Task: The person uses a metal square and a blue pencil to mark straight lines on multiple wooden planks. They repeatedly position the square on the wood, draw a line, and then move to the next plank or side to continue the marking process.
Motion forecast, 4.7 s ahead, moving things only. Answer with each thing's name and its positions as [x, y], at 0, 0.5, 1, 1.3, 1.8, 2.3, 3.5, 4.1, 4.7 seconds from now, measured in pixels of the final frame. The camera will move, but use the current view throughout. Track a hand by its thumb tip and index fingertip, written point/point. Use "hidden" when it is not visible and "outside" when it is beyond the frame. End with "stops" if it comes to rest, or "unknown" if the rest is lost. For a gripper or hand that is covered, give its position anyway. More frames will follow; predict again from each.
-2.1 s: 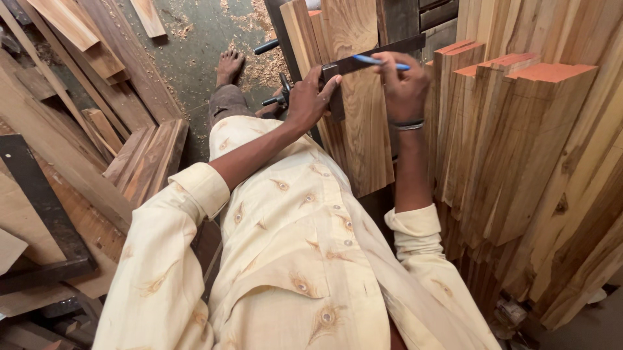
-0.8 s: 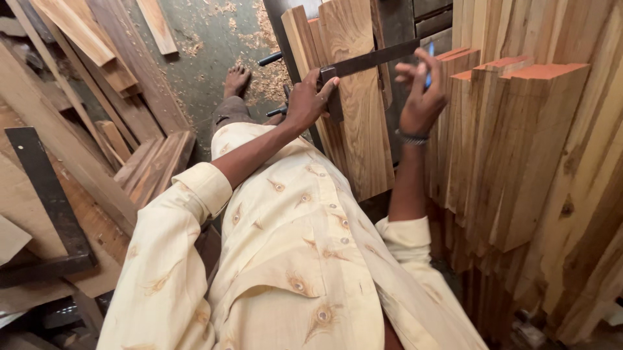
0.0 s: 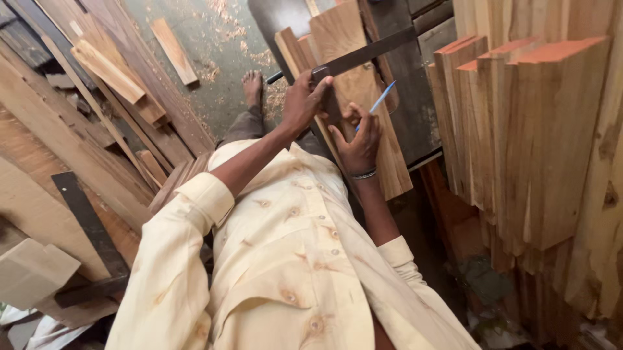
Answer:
metal try square: [346, 62] [344, 56] [346, 54] [344, 54] [347, 56] [348, 57] [339, 64] [334, 66] [328, 40]
blue pencil: [376, 105] [375, 98] [375, 98] [374, 100] [376, 103] [380, 98] [378, 50] [403, 48] [411, 198]
left hand: [329, 82]/[323, 80] [332, 70]/[325, 69] [333, 69]/[324, 70] [332, 69]/[323, 63] [333, 72]/[325, 67] [335, 73]/[328, 72] [328, 77]/[315, 82] [324, 77]/[312, 84] [316, 55]/[305, 70]
right hand: [330, 128]/[352, 106] [328, 115]/[350, 96] [326, 112]/[351, 97] [326, 113]/[349, 101] [327, 115]/[348, 107] [344, 107]/[362, 94] [381, 40]/[379, 44] [409, 41]/[406, 43] [418, 181]/[410, 174]

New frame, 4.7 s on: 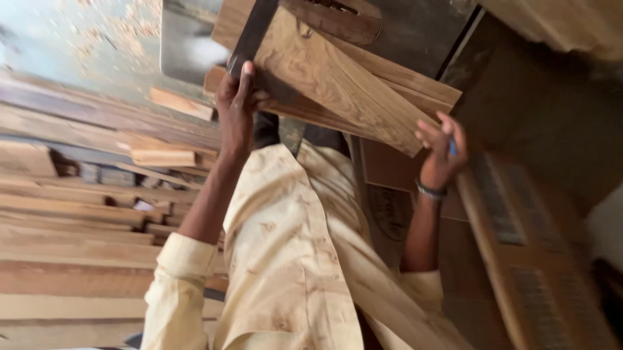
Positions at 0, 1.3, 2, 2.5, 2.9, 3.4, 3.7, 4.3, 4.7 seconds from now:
metal try square: [249, 41] [414, 129] [416, 80] [408, 89] [409, 85] [409, 80] stops
blue pencil: [452, 146] [440, 181] [433, 206] [434, 202] [434, 194] [436, 171] [452, 105] [444, 99] [413, 153]
wide notched wooden plank with a knot: [326, 78] [397, 67] stops
left hand: [246, 67]/[249, 86] [376, 157]/[398, 148] [382, 103]/[407, 102] [378, 108]/[394, 112] [375, 108]/[401, 107] [378, 106]/[393, 107] [382, 109]/[398, 108] [376, 107]/[396, 104] [377, 105]/[394, 107]
right hand: [449, 124]/[441, 114] [444, 169]/[454, 158] [441, 197]/[438, 184] [444, 193]/[438, 178] [442, 189]/[436, 174] [440, 167]/[436, 155] [454, 103]/[458, 89] [444, 95]/[442, 85] [412, 153]/[411, 142]

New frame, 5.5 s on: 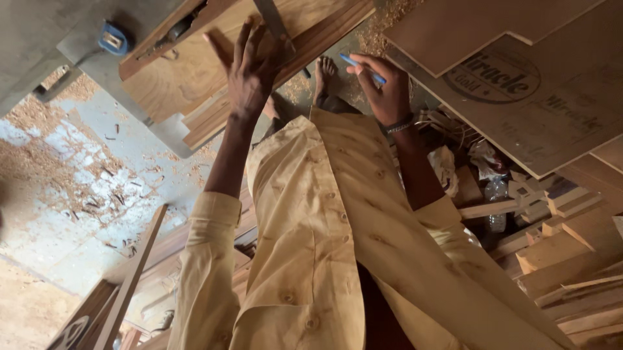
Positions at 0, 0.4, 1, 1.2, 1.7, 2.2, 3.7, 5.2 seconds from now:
metal try square: [274, 21] [276, 21] [274, 22] [273, 23] [272, 23] [271, 24] [261, 19] [359, 110]
blue pencil: [363, 68] [361, 69] [363, 69] [361, 70] [363, 67] [362, 65] [277, 4] [392, 125]
wide notched wooden plank with a knot: [243, 34] [243, 34] [243, 34] [243, 34] [243, 34] [243, 34] [243, 34] [265, 51]
left hand: [283, 58]/[287, 38] [285, 60]/[285, 34] [286, 65]/[285, 39] [287, 64]/[286, 37] [284, 63]/[284, 40] [276, 60]/[283, 42] [275, 68]/[280, 58] [151, 103]/[157, 108]
right hand: [359, 64]/[354, 52] [359, 65]/[354, 55] [361, 65]/[356, 55] [360, 65]/[354, 57] [361, 64]/[356, 55] [359, 60]/[352, 51] [273, 4]/outside [373, 115]/[377, 126]

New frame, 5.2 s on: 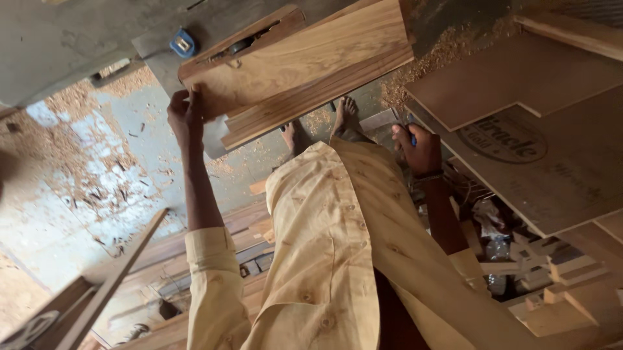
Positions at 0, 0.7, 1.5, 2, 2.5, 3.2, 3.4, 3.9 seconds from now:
metal try square: [382, 120] [379, 119] [372, 115] [377, 104] [380, 102] [385, 99] stops
wide notched wooden plank with a knot: [302, 58] [283, 42] [291, 63] outside outside outside outside hidden
light notched wooden plank: hidden [272, 26] [272, 26] [272, 26] [272, 26] [269, 6] [266, 2] [288, 25]
left hand: [195, 85]/[196, 93] [189, 92]/[201, 99] [285, 111]/[255, 63] outside outside [260, 24]/[243, 13] [256, 21]/[238, 9] [267, 63]/[265, 36]
right hand: [394, 125]/[396, 137] [390, 126]/[393, 138] [385, 124]/[388, 137] [388, 112]/[386, 130] [394, 110]/[389, 128] [399, 107]/[395, 121] [396, 112]/[392, 125] [402, 109]/[399, 127]

